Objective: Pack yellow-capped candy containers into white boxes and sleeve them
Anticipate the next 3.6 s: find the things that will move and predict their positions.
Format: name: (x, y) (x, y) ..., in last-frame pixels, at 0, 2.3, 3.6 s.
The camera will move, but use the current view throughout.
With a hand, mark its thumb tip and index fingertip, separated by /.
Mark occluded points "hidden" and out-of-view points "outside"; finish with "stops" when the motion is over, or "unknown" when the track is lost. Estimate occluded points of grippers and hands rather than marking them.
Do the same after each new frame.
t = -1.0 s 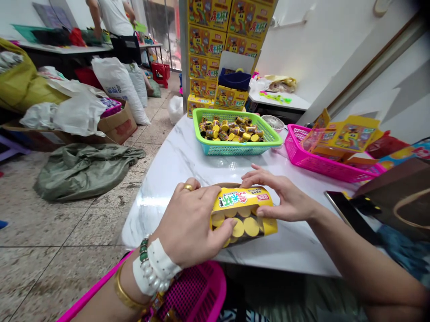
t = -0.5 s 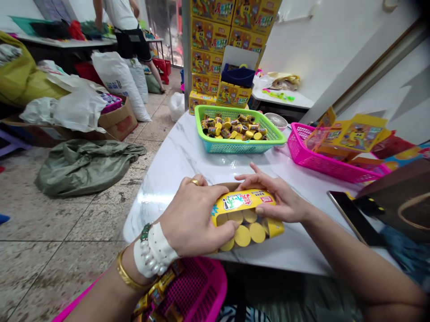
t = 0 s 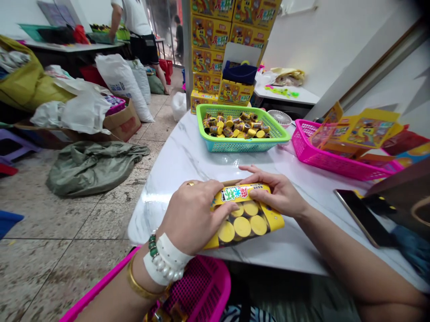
right hand: (248, 194)/(241, 187) (251, 226)/(226, 179) outside

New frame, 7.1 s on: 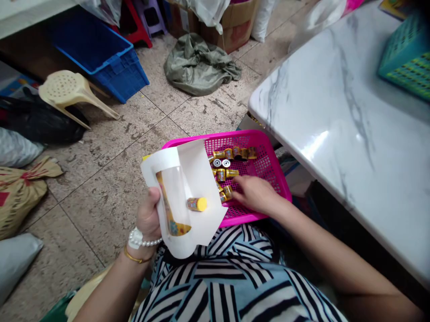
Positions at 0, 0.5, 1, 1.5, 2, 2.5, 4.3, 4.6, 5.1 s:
open white-lined box with window lid: (183, 197) (182, 186) (185, 187) (186, 188) (191, 185) (195, 182) (199, 193) (194, 186) (198, 195)
yellow-capped candy container: (197, 205) (193, 202) (199, 202) (198, 205) (202, 201) (205, 201) (210, 201) (206, 197) (208, 204)
yellow-capped candy container: hidden (235, 172) (198, 189) (196, 191) (200, 188) (203, 187) (209, 188) (204, 185) (207, 191)
yellow-capped candy container: hidden hidden hidden (237, 167) (197, 176) (201, 175) (208, 175) (202, 173) (206, 178)
yellow-capped candy container: hidden hidden hidden hidden hidden (216, 154) (207, 163) (200, 161) (205, 166)
left hand: (154, 188)/(174, 177) (146, 176)/(173, 165) (146, 176)/(174, 164) (152, 175)/(179, 166) (168, 173)/(191, 167) (172, 167)/(194, 161) (174, 179)/(193, 166) (170, 175)/(191, 165) (173, 178)/(194, 170)
right hand: (229, 193)/(232, 186) (237, 177)/(223, 152) (229, 177)/(227, 181) (230, 178)/(229, 170) (232, 174)/(229, 172) (219, 160)/(222, 149) unknown

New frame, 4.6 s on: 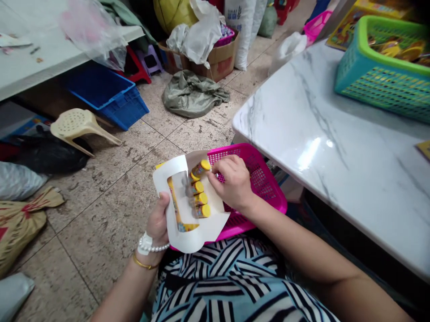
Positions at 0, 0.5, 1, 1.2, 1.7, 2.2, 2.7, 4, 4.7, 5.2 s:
open white-lined box with window lid: (190, 201) (194, 209) (197, 211) (196, 212) (193, 211) (190, 210) (188, 214) (184, 197) (183, 207) (188, 201)
yellow-capped candy container: (202, 211) (204, 217) (201, 221) (204, 221) (202, 220) (201, 216) (199, 219) (193, 214) (198, 217) (201, 215)
yellow-capped candy container: (200, 199) (202, 205) (201, 209) (204, 208) (201, 206) (199, 203) (197, 205) (192, 201) (194, 203) (197, 202)
yellow-capped candy container: (196, 188) (200, 193) (200, 196) (203, 194) (199, 193) (197, 191) (195, 193) (189, 188) (191, 190) (194, 190)
yellow-capped candy container: (193, 177) (199, 181) (199, 185) (202, 183) (198, 181) (195, 179) (192, 180) (186, 176) (188, 177) (192, 177)
yellow-capped candy container: (201, 168) (201, 168) (204, 169) (206, 170) (210, 171) (198, 167) (189, 168) (183, 165) (185, 165) (190, 166)
yellow-capped candy container: hidden hidden hidden hidden hidden hidden hidden (230, 176) (185, 222) (190, 221)
left hand: (167, 193)/(186, 181) (170, 195)/(189, 187) (177, 200)/(193, 187) (171, 199)/(191, 189) (162, 200)/(187, 189) (166, 200)/(179, 193) (160, 205)/(173, 197) (155, 189)/(177, 175) (150, 196)/(172, 188) (159, 189)/(181, 180)
right hand: (207, 171)/(211, 176) (207, 170)/(202, 166) (212, 172)/(208, 171) (215, 175)/(213, 176) (215, 177)/(208, 171) (233, 175)/(219, 165) (236, 173)/(229, 167) (229, 186)/(221, 173) (218, 192)/(221, 185) (211, 188)/(211, 174)

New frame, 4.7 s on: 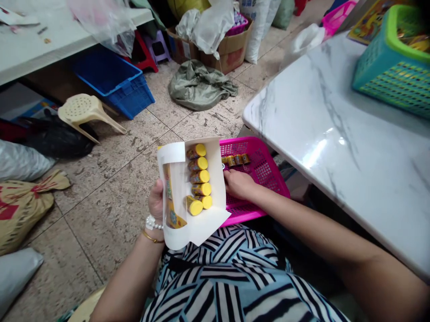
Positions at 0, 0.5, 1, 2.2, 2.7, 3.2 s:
open white-lined box with window lid: (192, 191) (196, 188) (174, 180) hidden hidden hidden
yellow-capped candy container: (206, 202) (208, 202) (196, 194) hidden hidden hidden
yellow-capped candy container: (202, 189) (204, 190) (193, 182) hidden hidden hidden
yellow-capped candy container: (200, 176) (202, 177) (188, 170) hidden hidden hidden
yellow-capped candy container: (198, 164) (201, 165) (182, 159) hidden hidden hidden
yellow-capped candy container: (196, 151) (200, 154) (179, 147) hidden hidden hidden
yellow-capped candy container: (193, 206) (196, 206) (184, 202) hidden hidden hidden
yellow-capped candy container: hidden (224, 168) (180, 188) hidden hidden hidden
left hand: (161, 178)/(182, 173) (168, 173)/(190, 167) (151, 174)/(173, 160) unknown
right hand: (223, 183)/(226, 177) (220, 176)/(221, 162) (220, 189)/(225, 183) (216, 180)/(217, 178) (241, 185)/(235, 184) (240, 180)/(237, 183)

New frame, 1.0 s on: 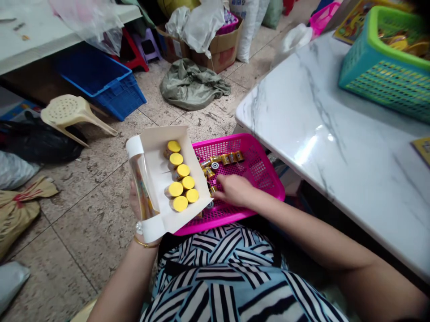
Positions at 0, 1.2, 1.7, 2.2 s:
right hand: (215, 189)/(220, 182) (211, 180)/(212, 178) (236, 184)/(231, 183) (235, 179)/(233, 182)

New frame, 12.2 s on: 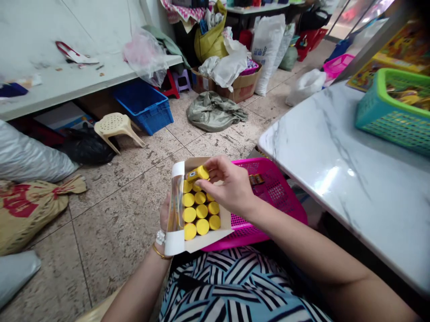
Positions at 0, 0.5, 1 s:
yellow-capped candy container: (198, 174) (182, 174) (172, 173)
right hand: (200, 179)/(205, 169) (225, 170)/(220, 168) (241, 196)/(241, 188)

